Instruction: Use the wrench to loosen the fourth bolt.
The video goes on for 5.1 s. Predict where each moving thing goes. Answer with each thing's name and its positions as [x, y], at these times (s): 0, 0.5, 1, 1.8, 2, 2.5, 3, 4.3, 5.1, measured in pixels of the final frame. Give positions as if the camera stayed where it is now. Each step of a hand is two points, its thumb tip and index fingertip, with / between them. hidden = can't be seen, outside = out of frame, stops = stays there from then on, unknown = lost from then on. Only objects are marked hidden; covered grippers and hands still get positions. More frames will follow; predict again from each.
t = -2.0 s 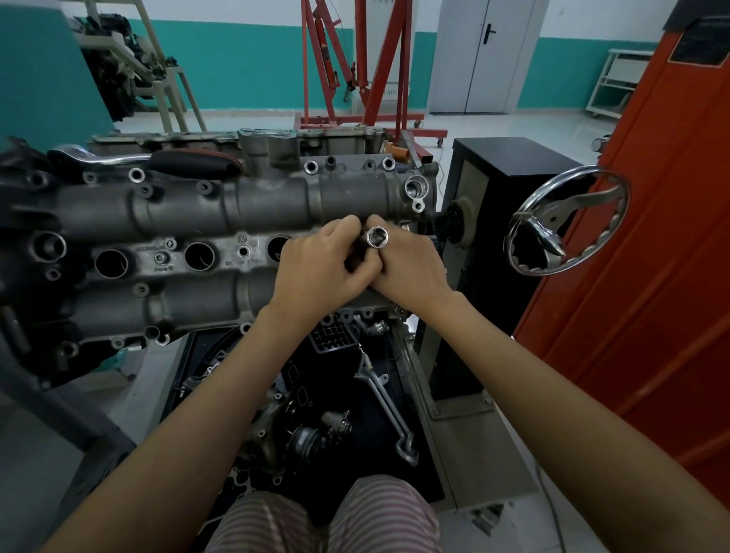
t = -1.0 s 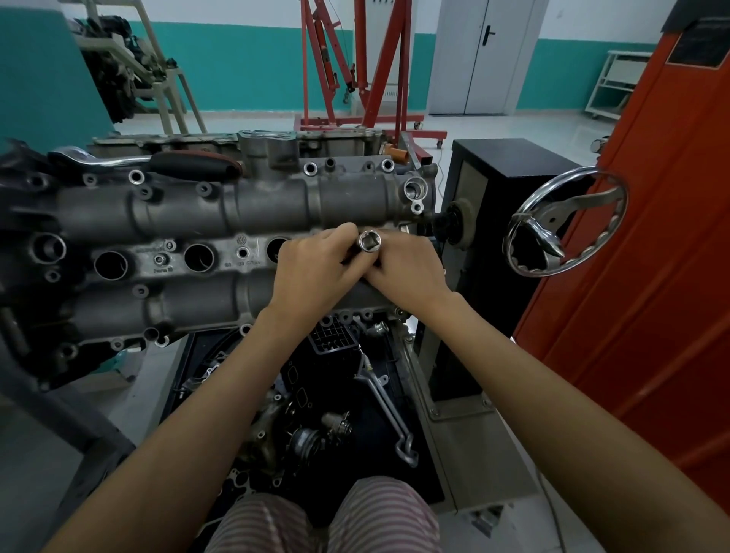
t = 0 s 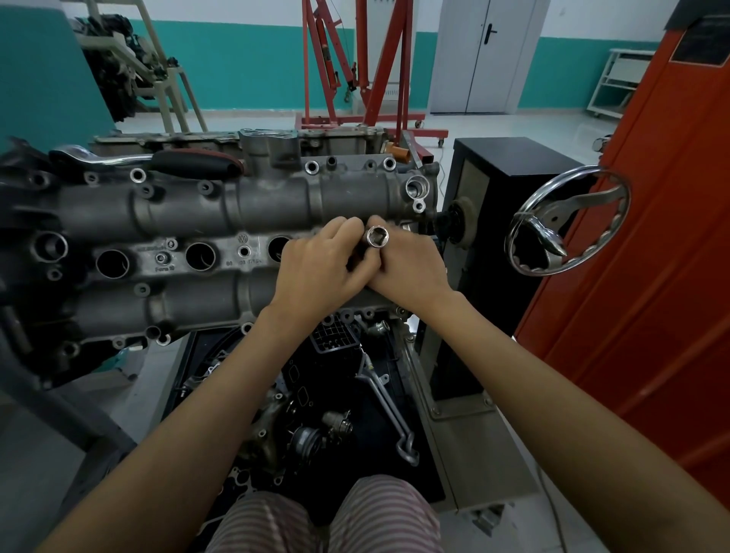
right hand: [358, 252]/[371, 248] [359, 252]/[374, 247] [358, 249]/[373, 244] [353, 250]/[359, 249] [357, 251]/[367, 246] [353, 250]/[360, 246] [352, 249]/[356, 244] [356, 250]/[369, 242] [356, 251]/[368, 244]

